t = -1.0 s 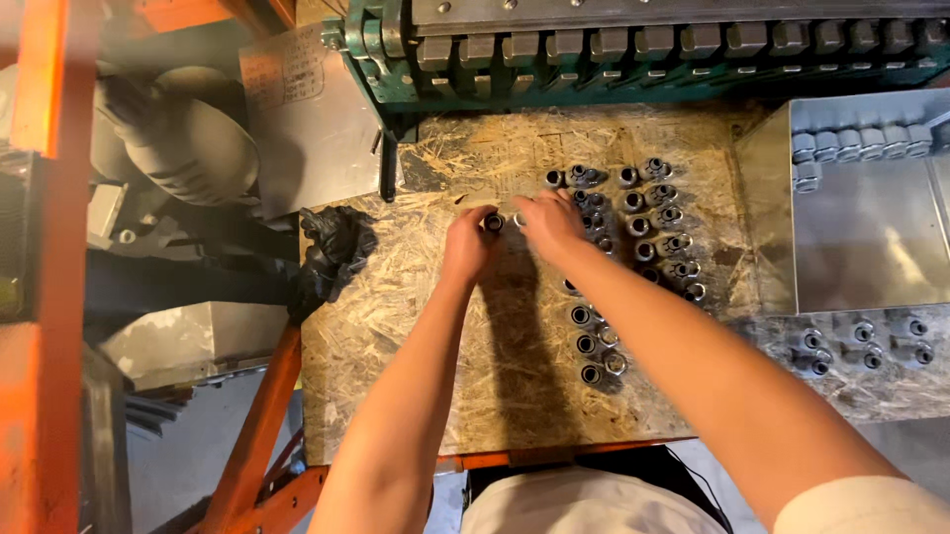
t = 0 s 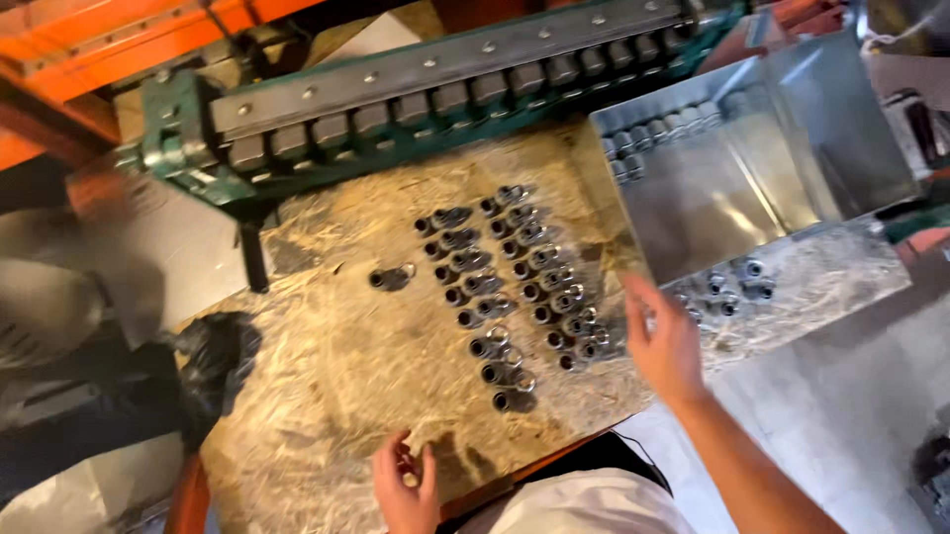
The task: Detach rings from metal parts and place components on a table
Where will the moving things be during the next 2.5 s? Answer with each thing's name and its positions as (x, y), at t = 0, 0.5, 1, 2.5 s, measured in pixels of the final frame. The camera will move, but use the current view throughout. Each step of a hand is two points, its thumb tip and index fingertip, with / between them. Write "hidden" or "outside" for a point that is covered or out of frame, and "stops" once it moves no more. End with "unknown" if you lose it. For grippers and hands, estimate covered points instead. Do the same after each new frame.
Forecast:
metal coupling fitting with ring: hidden hidden (646, 166) (429, 402)
left hand: (427, 445)/(407, 427) (431, 471)/(417, 456) (473, 493)/(456, 477) (435, 423)/(415, 386)
right hand: (624, 301)/(616, 275) (645, 175)/(648, 172) (630, 166)/(643, 159) (462, 362)/(442, 352)

